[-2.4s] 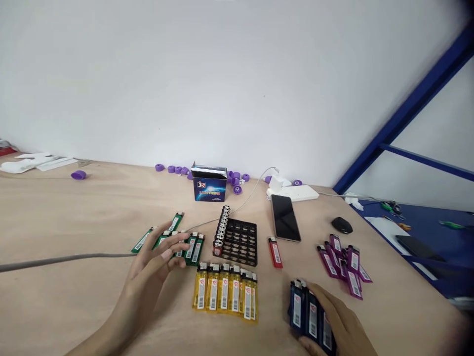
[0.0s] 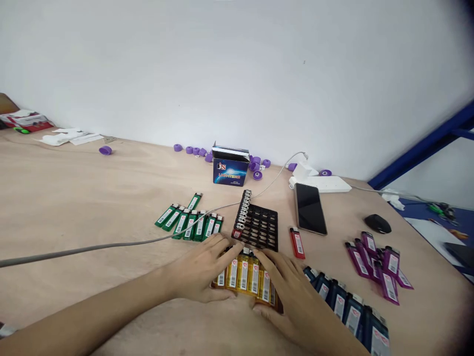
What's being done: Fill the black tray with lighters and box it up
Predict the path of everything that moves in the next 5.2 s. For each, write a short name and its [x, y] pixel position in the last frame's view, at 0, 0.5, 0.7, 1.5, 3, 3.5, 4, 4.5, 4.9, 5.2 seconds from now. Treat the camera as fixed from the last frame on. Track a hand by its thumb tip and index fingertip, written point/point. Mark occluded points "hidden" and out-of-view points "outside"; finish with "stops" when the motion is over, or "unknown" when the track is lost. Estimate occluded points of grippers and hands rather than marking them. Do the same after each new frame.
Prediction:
yellow lighter: [266, 283] [266, 283] [265, 283] [262, 297] [249, 232] stops
yellow lighter: [255, 276] [255, 276] [253, 276] [244, 296] [210, 250] [214, 244] [225, 264] [266, 208] [257, 221] [252, 225]
yellow lighter: [244, 272] [244, 272] [244, 272] hidden [205, 250] [205, 250] [212, 264] [203, 249] [205, 246] [207, 240]
yellow lighter: [233, 272] [233, 272] [233, 272] hidden [200, 254] [200, 253] [203, 269] [198, 255] [199, 252] [204, 243]
left hand: [234, 298]/[247, 244] [219, 279]/[233, 227] [223, 288]/[237, 236] [217, 318]/[234, 265] [216, 247]/[218, 247] [224, 252]/[218, 254] [236, 284]/[231, 291] [225, 252]/[216, 262] [226, 251]/[216, 260] [216, 246]/[222, 245]
right hand: [264, 296]/[253, 252] [261, 301]/[252, 254] [259, 294]/[248, 251] [237, 313]/[239, 252] [255, 222]/[250, 221] [252, 229]/[246, 227] [228, 259]/[224, 271] [276, 202]/[274, 201] [258, 221]/[252, 217] [258, 228]/[246, 221]

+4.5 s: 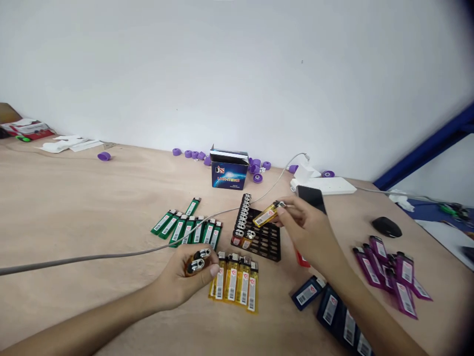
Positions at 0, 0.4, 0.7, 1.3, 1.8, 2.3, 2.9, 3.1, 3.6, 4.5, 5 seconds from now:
yellow lighter: [267, 214] [258, 227] [253, 231] stops
yellow lighter: [201, 258] [203, 255] [205, 249] [224, 275] [224, 264] [275, 212] [259, 224] [253, 226] hidden hidden hidden
yellow lighter: [195, 266] [197, 262] [201, 253] [206, 277] [204, 267] [206, 263] [209, 259] [209, 262] [249, 246] [263, 219] [260, 222]
left hand: [223, 263]/[214, 274] [224, 262]/[214, 271] [213, 256]/[221, 255] [231, 284]/[228, 298] [222, 268]/[213, 292] [216, 260]/[226, 279] [218, 258]/[225, 275] [217, 261]/[226, 274] [272, 258]/[261, 273] [245, 262]/[265, 227] [245, 262]/[262, 226]
right hand: [277, 207]/[276, 205] [259, 227]/[253, 223] [260, 235]/[247, 227] [225, 265]/[236, 286] [236, 257]/[232, 260] [284, 204]/[282, 209] [260, 225]/[256, 227] [261, 232]/[250, 228] [258, 238]/[253, 236] [265, 219]/[259, 219] [260, 222]/[254, 218]

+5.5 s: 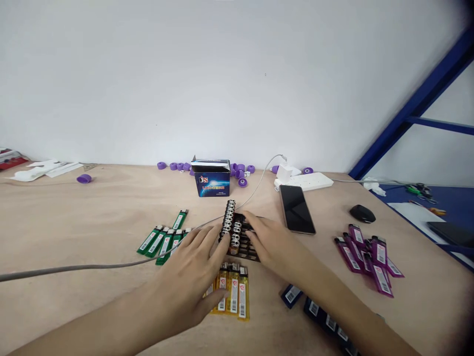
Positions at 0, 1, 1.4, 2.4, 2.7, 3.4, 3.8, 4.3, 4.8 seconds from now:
yellow lighter: [243, 296] [237, 303] [245, 294] [232, 279] [229, 293] [256, 213] [245, 219] [243, 220] [239, 222]
yellow lighter: hidden hidden [237, 285] [214, 278] [213, 280] [205, 237] [223, 256] stops
left hand: [220, 285]/[232, 239] [216, 324]/[234, 254] [246, 307]/[249, 251] [243, 274]/[267, 302] [252, 282]/[270, 322] [211, 234]/[229, 225] [211, 251]/[241, 230] [210, 251]/[234, 241] [209, 252]/[240, 227]
right hand: [252, 230]/[239, 215] [234, 307]/[221, 263] [248, 311]/[221, 243] [230, 250]/[229, 263] [221, 273]/[221, 266] [261, 200]/[261, 200] [248, 219]/[245, 216] [247, 222]/[239, 218] [252, 236]/[230, 214]

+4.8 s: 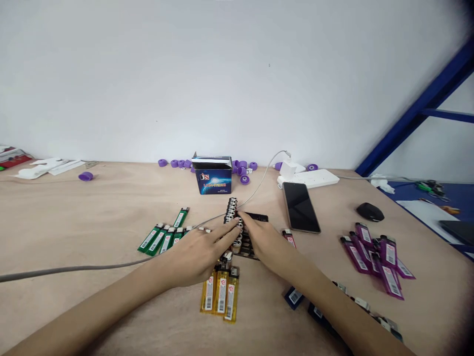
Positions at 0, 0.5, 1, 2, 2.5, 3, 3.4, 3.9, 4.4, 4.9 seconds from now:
yellow lighter: [225, 257] [217, 243] [221, 263] [244, 221] [240, 217] stops
yellow lighter: hidden hidden hidden hidden hidden hidden hidden [218, 306] [221, 301] [230, 266]
yellow lighter: hidden hidden hidden hidden hidden hidden hidden hidden [238, 303] [255, 282]
left hand: [210, 251]/[242, 226] [217, 246]/[238, 232] [243, 288]/[241, 297] [234, 268]/[251, 231] [229, 267]/[245, 229] [219, 322]/[229, 266] [217, 315]/[228, 272] [213, 328]/[233, 268] [240, 334]/[247, 242] [236, 287]/[239, 236]
right hand: [254, 235]/[231, 213] [256, 216]/[245, 213] [234, 246]/[228, 247] [249, 219]/[241, 213] [253, 227]/[235, 209] [263, 227]/[253, 219] [264, 227]/[254, 217] [272, 235]/[263, 229] [206, 277]/[209, 283] [224, 255]/[216, 258]

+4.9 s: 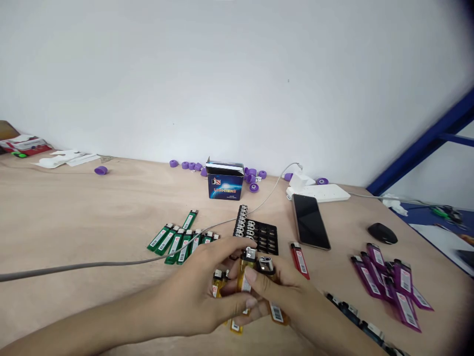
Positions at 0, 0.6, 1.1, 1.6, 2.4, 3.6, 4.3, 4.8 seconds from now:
yellow lighter: [247, 275] [286, 222] [257, 220] [255, 220] hidden hidden hidden hidden
yellow lighter: [273, 295] [303, 212] [273, 212] [264, 221] [287, 236] [274, 244] [267, 209] [257, 218]
yellow lighter: hidden [212, 305] [212, 305] [212, 305] [212, 305] [234, 266] [286, 205] [267, 215]
left hand: [252, 297]/[256, 246] [243, 268]/[255, 226] [243, 269]/[259, 230] [242, 267]/[261, 228] [244, 268]/[262, 224] [227, 287]/[246, 232] [247, 268]/[257, 223] [243, 266]/[257, 232]
right hand: [244, 264]/[230, 265] [286, 205]/[286, 212] [260, 210]/[257, 213] [255, 218]/[248, 218] [267, 203]/[255, 214] [254, 223]/[249, 216] [272, 199]/[272, 204] [257, 213]/[254, 216]

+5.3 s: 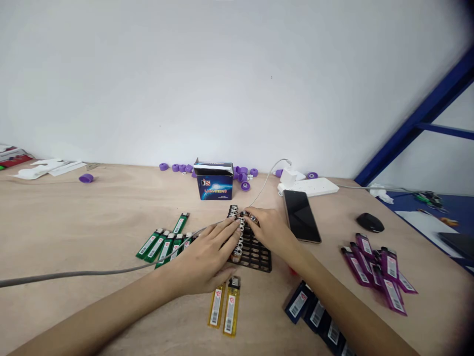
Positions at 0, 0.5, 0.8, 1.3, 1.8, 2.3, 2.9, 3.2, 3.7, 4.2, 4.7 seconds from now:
yellow lighter: [253, 219] [267, 204] [258, 207] [259, 214] [251, 212] [247, 212] [247, 211] [245, 212] [246, 212] [244, 213] [242, 213]
right hand: [246, 216]/[240, 218] [259, 202]/[255, 202] [252, 206]/[254, 216] [251, 206]/[251, 210] [252, 208]/[248, 206] [248, 212]/[247, 211] [248, 212]/[244, 211] [247, 214]/[241, 213] [248, 215]/[240, 216] [249, 214]/[239, 211] [248, 216]/[237, 211]

